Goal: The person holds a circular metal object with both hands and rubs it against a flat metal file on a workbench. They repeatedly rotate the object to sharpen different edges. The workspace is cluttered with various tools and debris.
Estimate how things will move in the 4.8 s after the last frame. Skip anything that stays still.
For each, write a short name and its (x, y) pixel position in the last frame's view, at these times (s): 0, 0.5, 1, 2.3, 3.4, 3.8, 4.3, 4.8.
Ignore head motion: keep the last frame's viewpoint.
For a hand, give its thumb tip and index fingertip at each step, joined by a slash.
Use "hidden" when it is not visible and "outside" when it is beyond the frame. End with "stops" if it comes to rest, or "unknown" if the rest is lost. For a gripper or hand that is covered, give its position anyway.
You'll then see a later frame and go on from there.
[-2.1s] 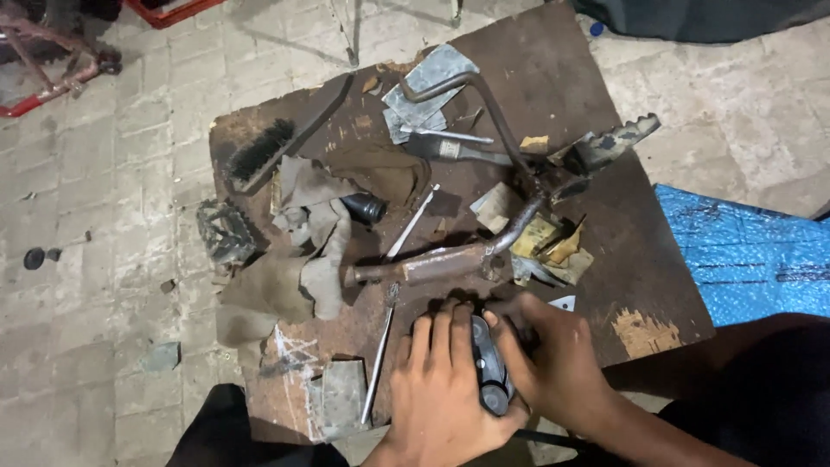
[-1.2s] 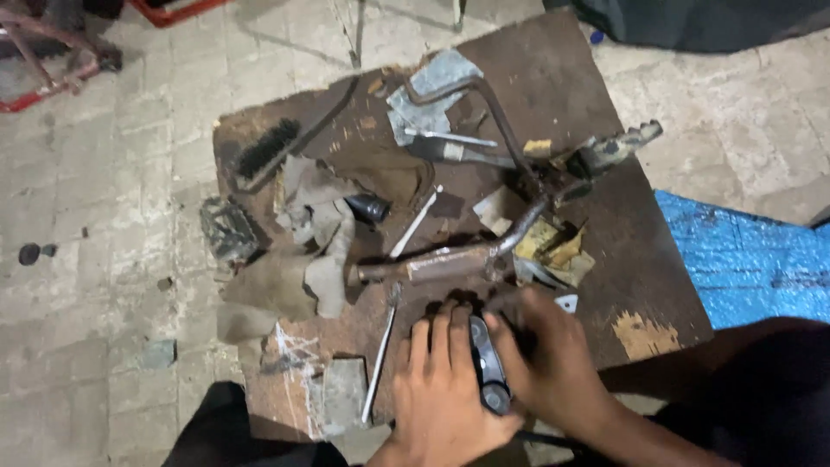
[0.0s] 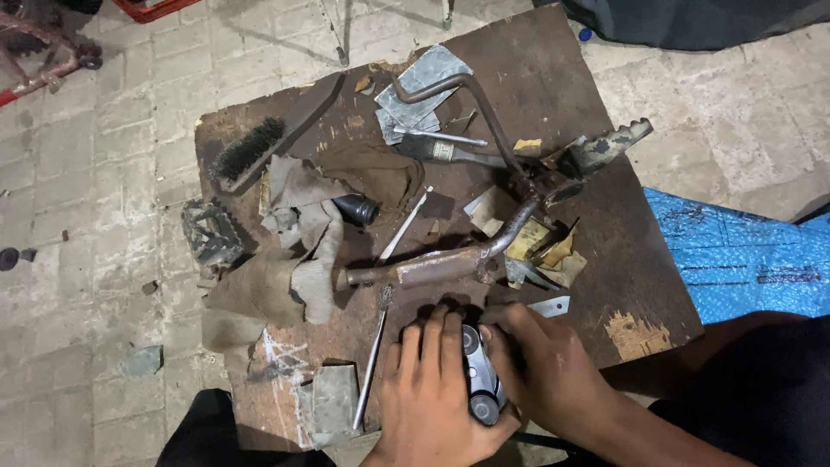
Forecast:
small dark piece of sandpaper: (494, 324) (501, 326) (507, 353) (513, 354) (510, 361) (511, 352) (509, 351) (511, 345)
left hand: (519, 402)/(457, 316) (509, 408)/(456, 317) (508, 409)/(455, 317) (483, 412)/(451, 312) (497, 385)/(452, 312) (503, 386)/(454, 314) (495, 405)/(454, 313) (506, 393)/(457, 317)
right hand: (486, 340)/(485, 325) (489, 337)/(484, 326) (498, 371)/(495, 366) (499, 368)/(515, 367) (496, 371)/(493, 369) (497, 367)/(505, 369) (493, 358)/(500, 365) (498, 360)/(506, 368)

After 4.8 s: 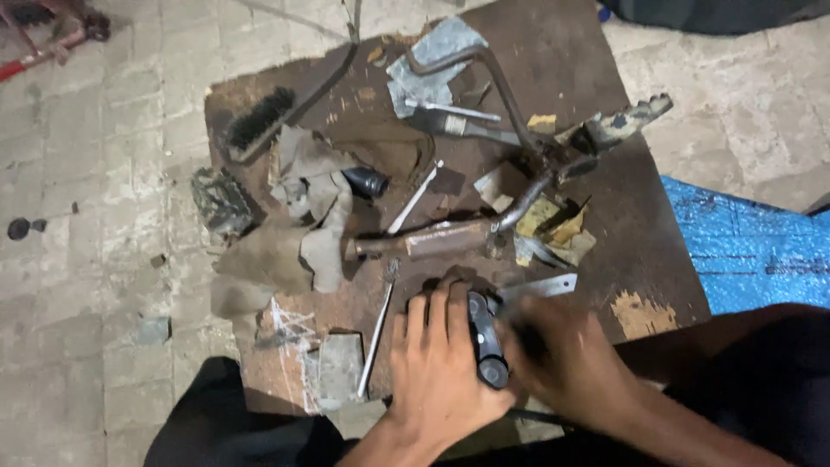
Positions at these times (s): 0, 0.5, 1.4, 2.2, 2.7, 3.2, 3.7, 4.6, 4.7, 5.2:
small dark piece of sandpaper: (515, 319) (515, 324) (512, 303) (525, 295) (528, 309) (529, 322) (524, 355) stops
left hand: (509, 366)/(462, 291) (523, 376)/(458, 298) (519, 373)/(453, 286) (515, 368)/(456, 287) (524, 369)/(461, 287) (524, 390)/(486, 275) (505, 390)/(469, 280) (508, 388)/(473, 285) (508, 377)/(472, 285) (496, 385)/(470, 284)
right hand: (502, 334)/(510, 341) (497, 334)/(506, 347) (494, 313)/(503, 317) (501, 305)/(507, 314) (513, 320)/(513, 310) (513, 331)/(536, 340) (512, 369)/(510, 349) stops

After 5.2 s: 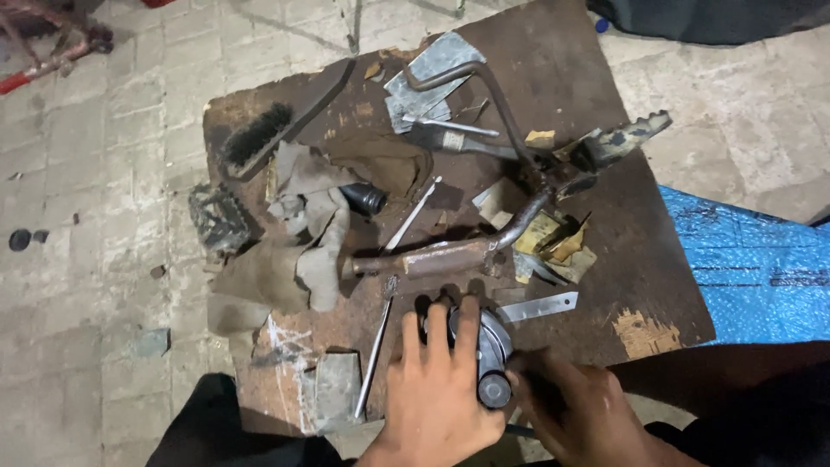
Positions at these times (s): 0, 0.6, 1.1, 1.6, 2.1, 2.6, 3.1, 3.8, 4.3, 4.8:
small dark piece of sandpaper: (527, 371) (519, 358) (514, 340) (502, 321) (510, 342) (528, 384) (528, 375) (530, 364) (524, 347) (512, 328)
left hand: (498, 404)/(470, 300) (508, 381)/(468, 302) (510, 398)/(471, 301) (508, 410)/(472, 297) (503, 409)/(468, 299) (519, 393)/(467, 298) (531, 388)/(467, 301) (515, 406)/(469, 301) stops
right hand: (516, 387)/(510, 367) (509, 375)/(504, 367) (508, 357)/(510, 358) (498, 335)/(510, 340) (505, 357)/(519, 361) (517, 394)/(514, 389) (516, 390)/(511, 382) (510, 384)/(508, 372) (508, 362)/(515, 360) (500, 340)/(528, 353)

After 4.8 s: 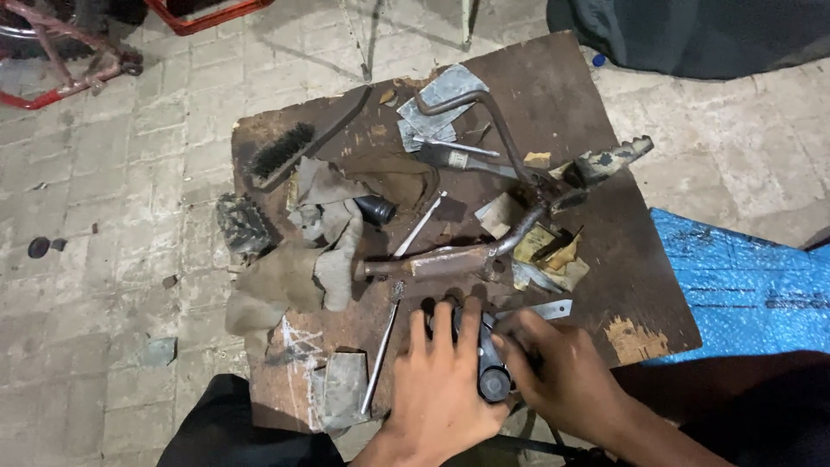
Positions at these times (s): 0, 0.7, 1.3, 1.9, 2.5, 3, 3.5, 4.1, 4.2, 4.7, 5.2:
round metal brake shoe assembly: (485, 352) (485, 357) (483, 356) (484, 358) (485, 362) (479, 371) (479, 370) (478, 365) (477, 361) stops
small dark piece of sandpaper: (508, 332) (518, 349) (507, 313) (508, 315) (512, 302) (528, 326) (516, 337) (520, 371) (522, 373) (517, 357) (520, 369)
left hand: (508, 408)/(472, 304) (509, 412)/(477, 303) (512, 403)/(465, 303) (506, 411)/(464, 319) (514, 412)/(469, 317) (513, 438)/(487, 308) (503, 428)/(486, 305) (501, 431)/(464, 319) (506, 426)/(462, 314) (506, 427)/(458, 313) (511, 430)/(449, 302)
right hand: (498, 343)/(523, 355) (505, 361)/(505, 360) (493, 329)/(512, 340) (499, 336)/(530, 349) (496, 316)/(517, 326) (520, 345)/(525, 336) (514, 353)/(508, 345) (508, 393)/(526, 397) (512, 392)/(533, 399) (507, 372)/(507, 376) (507, 385)/(508, 384)

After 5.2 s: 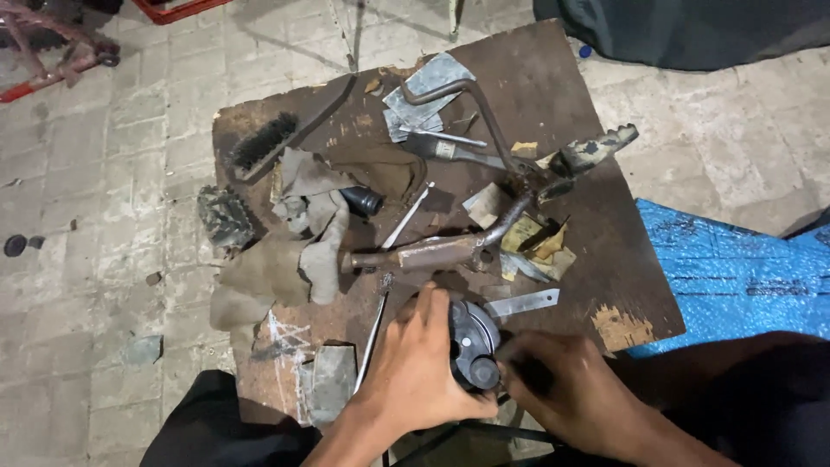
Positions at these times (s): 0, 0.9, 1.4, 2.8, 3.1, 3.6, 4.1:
small dark piece of sandpaper: (511, 354) (512, 348) (517, 370) (532, 346) (515, 352) (510, 338) (511, 341)
left hand: (502, 415)/(441, 289) (500, 410)/(446, 293) (503, 414)/(444, 289) (488, 411)/(442, 286) (501, 405)/(449, 295) (498, 399)/(443, 295) (501, 395)/(445, 299)
right hand: (498, 371)/(499, 369) (498, 367)/(499, 368) (507, 395)/(504, 392) (522, 363)/(519, 342) (500, 372)/(510, 371) (500, 359)/(506, 357) (500, 362)/(501, 357)

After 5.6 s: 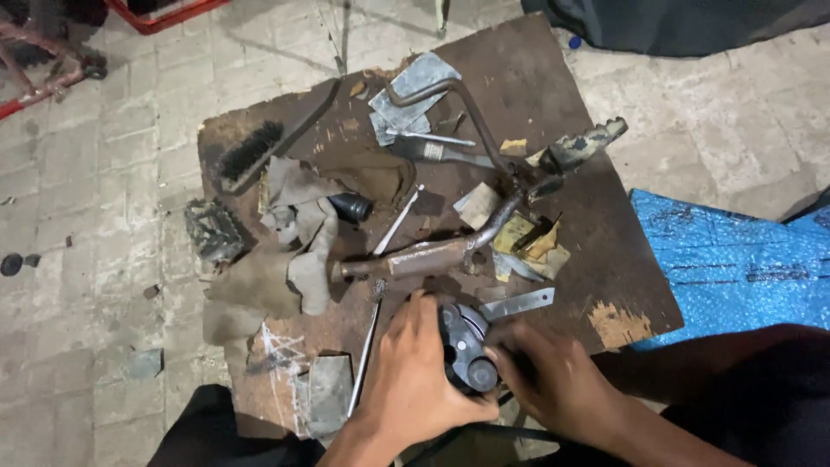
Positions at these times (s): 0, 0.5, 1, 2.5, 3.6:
small dark piece of sandpaper: (499, 340) (508, 344) (494, 324) (540, 344) (516, 361)
right hand: (490, 360)/(489, 352) (493, 362)/(494, 350) (483, 345)/(488, 333) (532, 364)/(527, 351) (522, 410)/(494, 376)

